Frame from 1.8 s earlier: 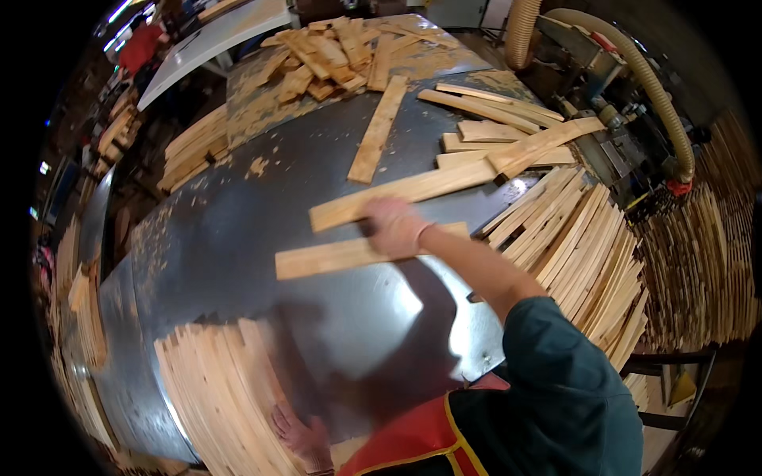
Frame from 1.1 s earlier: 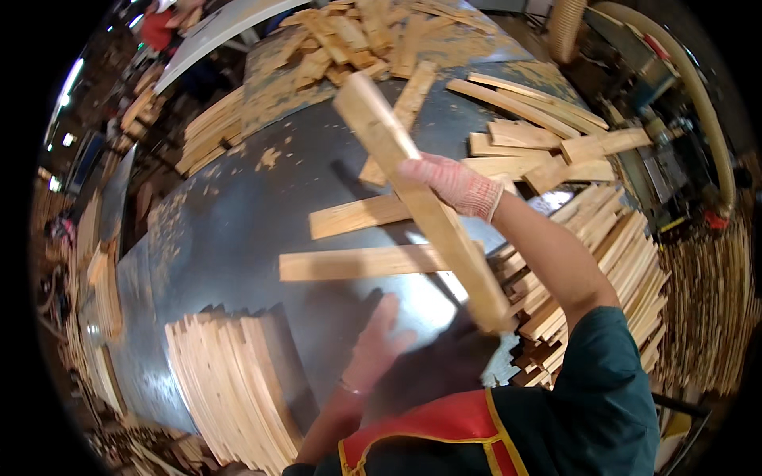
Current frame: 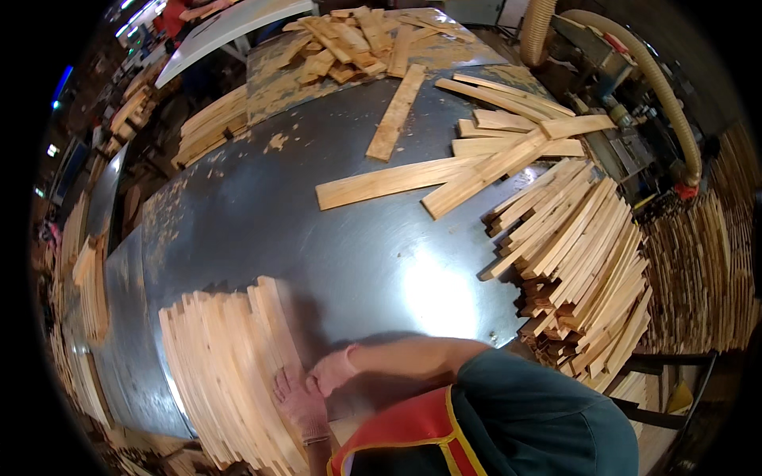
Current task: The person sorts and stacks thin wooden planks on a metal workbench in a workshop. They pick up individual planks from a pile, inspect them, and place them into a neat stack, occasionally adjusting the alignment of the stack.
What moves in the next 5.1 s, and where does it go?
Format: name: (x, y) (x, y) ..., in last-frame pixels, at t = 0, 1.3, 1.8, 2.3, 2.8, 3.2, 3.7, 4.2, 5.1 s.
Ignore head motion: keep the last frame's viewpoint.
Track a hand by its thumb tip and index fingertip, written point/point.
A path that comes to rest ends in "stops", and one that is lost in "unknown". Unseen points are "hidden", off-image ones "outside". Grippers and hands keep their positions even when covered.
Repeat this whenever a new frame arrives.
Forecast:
pale wooden plank: (399, 180) (344, 286) (275, 365) hidden hidden hidden hidden hidden hidden
pale wooden plank: (488, 174) (427, 196) (281, 305) (514, 214) (575, 213) hidden hidden hidden hidden
cracked wooden plank: hidden hidden hidden (488, 163) (488, 163) (402, 199) (355, 258) (542, 209) hidden
pale wooden plank: hidden hidden hidden hidden hidden (518, 142) (518, 142) (518, 142) (431, 174)
left hand: (309, 383)/(284, 366) (369, 353)/(366, 334) (321, 379)/(305, 355) (472, 275)/(472, 241) (479, 196)/(467, 157) (368, 244)/(353, 207) (359, 310)/(369, 296) (525, 238)/(517, 225) (410, 242)/(405, 241)
right hand: (327, 392)/(319, 382) (421, 192)/(418, 179) (317, 374)/(310, 368) (455, 351)/(441, 322) (529, 300)/(509, 269) (520, 290)/(502, 257) (437, 356)/(419, 329) (476, 342)/(459, 311) (483, 313)/(464, 288)

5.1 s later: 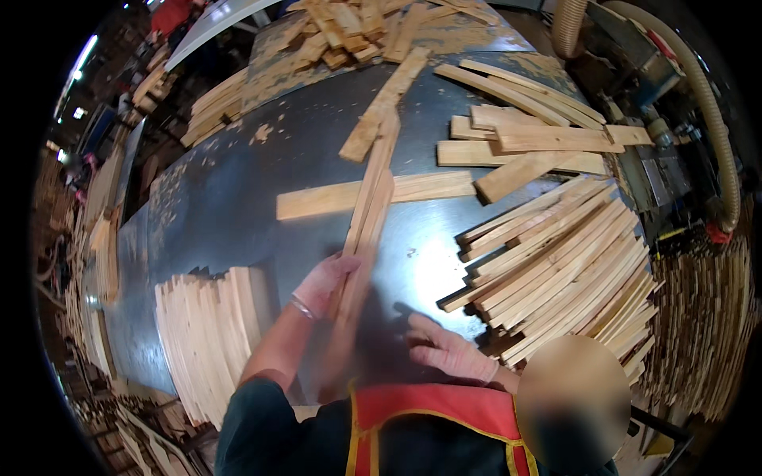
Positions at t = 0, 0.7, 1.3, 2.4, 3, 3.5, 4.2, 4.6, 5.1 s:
pale wooden plank: (370, 196) (309, 247) (477, 264) (543, 249) hidden hidden hidden hidden hidden
knotty wooden plank: (361, 274) (385, 282) (495, 248) (552, 262) hidden hidden hidden hidden hidden
pale wooden plank: (557, 138) (557, 138) (557, 138) (416, 189) (249, 338) hidden hidden hidden hidden
knotty wooden plank: hidden hidden hidden (467, 151) (467, 151) (458, 155) (381, 192) (337, 294) (273, 342)
knotty wooden plank: hidden hidden hidden (529, 130) (529, 130) (467, 125) (392, 168) (310, 291) (254, 346)
left hand: (358, 260)/(363, 253) (327, 304)/(317, 283) (434, 330)/(434, 279) (380, 230)/(381, 216) (278, 378)/(254, 358) (331, 342)/(312, 319) (334, 339)/(314, 316) (325, 347)/(333, 335) (297, 398)/(279, 389)
right hand: (412, 354)/(409, 318) (381, 329)/(384, 314) (454, 302)/(464, 278) (543, 226)/(545, 220) (401, 308)/(401, 286) (476, 139)/(485, 109) (429, 214)/(426, 164) (332, 332)/(324, 306) (298, 390)/(303, 381)

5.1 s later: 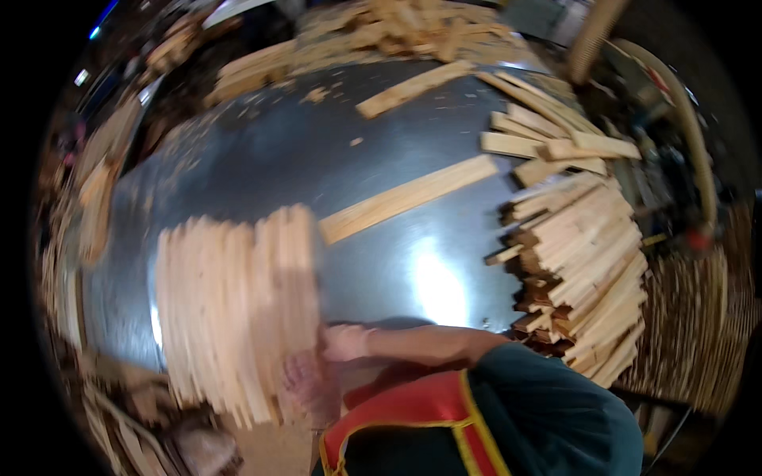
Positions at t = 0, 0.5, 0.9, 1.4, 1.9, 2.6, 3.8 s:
long pale wooden plank: (408, 196) (408, 196) (427, 178) (402, 235) (304, 302) hidden hidden
pale wooden plank: (557, 165) (557, 165) (535, 169) (421, 234) (348, 298) (318, 277) hidden
pale wooden plank: hidden hidden (600, 144) (600, 144) (600, 144) (555, 168) (435, 265)
left hand: (327, 363)/(306, 352) (357, 264)/(341, 224) (364, 216)/(353, 175) (404, 304)/(401, 288) (334, 353)/(303, 334) (376, 338)/(360, 304) (389, 346)/(390, 341)
right hand: (331, 352)/(333, 344) (529, 152)/(528, 156) (551, 138)/(549, 143) (410, 318)/(410, 297) (341, 326)/(349, 311) (544, 177)/(541, 157) (435, 259)/(437, 241)

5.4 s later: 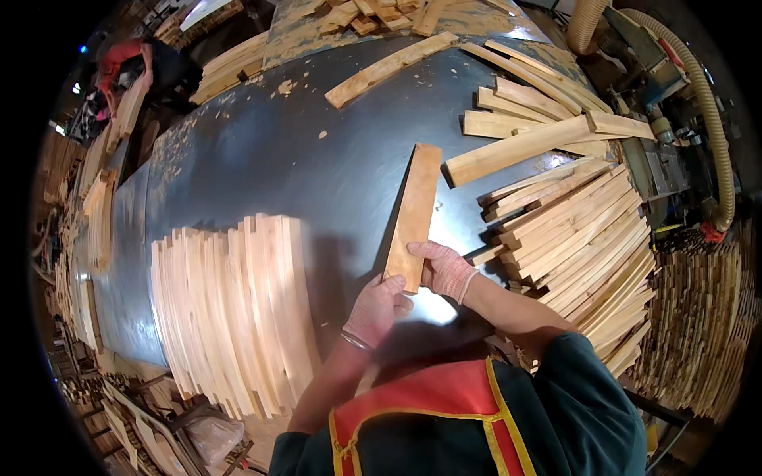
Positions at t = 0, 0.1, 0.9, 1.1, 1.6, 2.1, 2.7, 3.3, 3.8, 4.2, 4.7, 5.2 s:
short wide wooden plank: (413, 217) (410, 222) (365, 255) (352, 255) (330, 259) (209, 306) (190, 345) stops
pale wooden plank: (518, 149) (518, 149) (518, 149) (518, 149) (450, 167) (355, 165) (327, 310) (338, 292) (344, 279) (155, 368) (318, 347) (287, 322)
bundle of wooden planks: (264, 309) (264, 309) (264, 309) (264, 309) (264, 309) (264, 309) (264, 309) (307, 317) (325, 303) (141, 214) (287, 318) (269, 322)
left hand: (399, 279)/(405, 278) (395, 285)/(402, 283) (377, 302)/(368, 290) (359, 294)/(375, 289) (334, 303)/(340, 289) (232, 353)/(223, 346) (266, 415)/(268, 419) (323, 379)/(311, 372) (310, 303)/(287, 293) (183, 343)/(130, 278) (262, 350)/(252, 325) (335, 368)/(306, 340)
right hand: (412, 241)/(402, 239) (408, 249)/(397, 245) (376, 318)/(367, 298) (438, 243)/(422, 215) (475, 182)/(460, 134) (410, 155)/(400, 137) (339, 287)/(347, 264) (333, 258)/(336, 241) (356, 262)/(358, 248) (281, 258)/(282, 186) (354, 334)/(349, 303) (303, 343)/(341, 301)

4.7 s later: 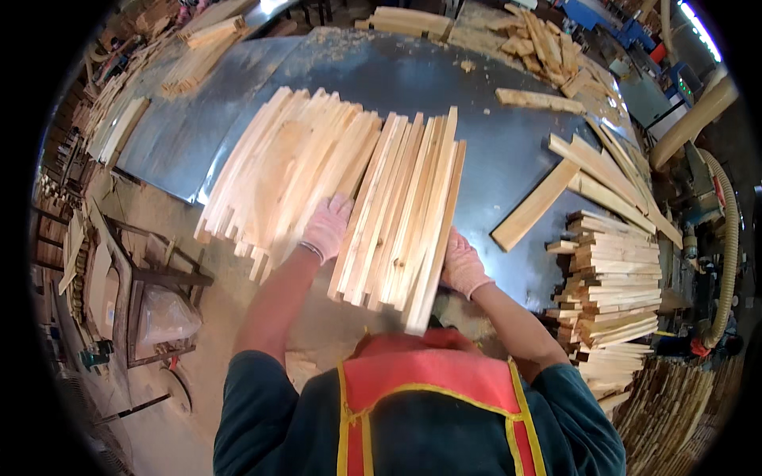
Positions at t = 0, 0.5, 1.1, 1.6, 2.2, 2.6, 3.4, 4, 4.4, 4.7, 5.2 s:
pale wooden plank: (439, 236) (435, 196) (364, 153) hidden hidden hidden hidden hidden hidden hidden hidden
bundle of wooden planks: (396, 212) (387, 202) (334, 171) (263, 135) stops
pale wooden plank: (536, 205) (536, 205) (536, 205) (536, 205) (471, 100) (461, 97) (399, 83) hidden hidden hidden hidden
pale wooden plank: (598, 170) (598, 170) (598, 170) (598, 170) (598, 170) (516, 110) (377, 157) hidden hidden hidden hidden
pale wooden plank: hidden (525, 120) (525, 120) (525, 120) (525, 120) (502, 118) (366, 159) hidden hidden hidden hidden
knotty wooden plank: hidden hidden hidden hidden hidden (607, 213) (607, 213) (581, 219) (564, 215) (541, 211) (335, 114)
left hand: (341, 229)/(347, 203) (420, 273)/(407, 236) (364, 234)/(370, 216) (261, 176)/(254, 156) (405, 199)/(402, 159) (387, 183)/(381, 151) (352, 177)/(347, 150) (365, 166)/(367, 134) (528, 212)/(523, 205) (482, 211)/(490, 195) (278, 180)/(268, 176)
right hand: (441, 259)/(451, 232) (408, 235)/(440, 230) (355, 183)/(381, 190) (368, 144)/(385, 139) (471, 169)/(495, 157) (522, 142)/(537, 126) (367, 202)/(372, 193) (553, 206)/(553, 220) (535, 212)/(522, 201) (547, 205)/(536, 199) (422, 192)/(419, 192)

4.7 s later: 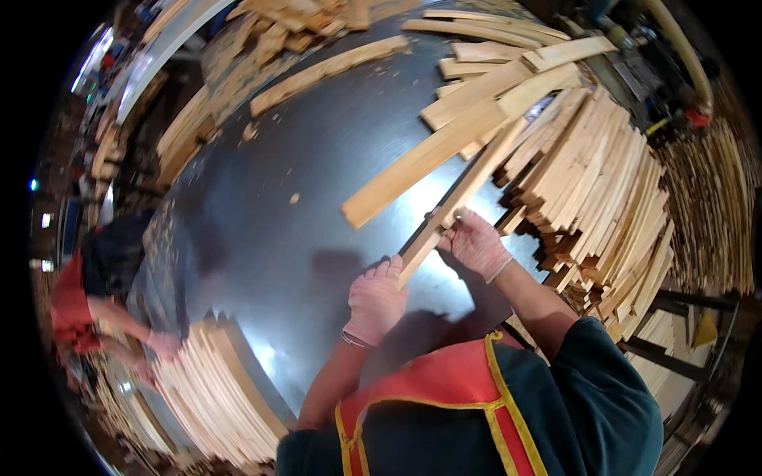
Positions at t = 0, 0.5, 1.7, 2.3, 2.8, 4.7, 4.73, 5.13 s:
knotty wooden plank: (456, 200) (230, 343) (353, 279) (297, 302) hidden hidden hidden hidden
long pale wooden plank: (423, 161) (423, 161) (388, 141) (309, 289) (238, 355) hidden hidden hidden
left hand: (403, 287)/(395, 260) (265, 404)/(258, 404) (362, 306)/(334, 279) (326, 330)/(314, 328) (262, 402)/(242, 401) (269, 390)/(248, 384) (270, 385)/(247, 379) (421, 165)/(400, 145)
right hand: (456, 213)/(439, 211) (344, 345)/(342, 334) (410, 150)/(397, 124) (324, 331)/(322, 318) (423, 187)/(424, 184) (478, 166)/(488, 146) (491, 147)/(501, 129) (519, 112)/(541, 99)

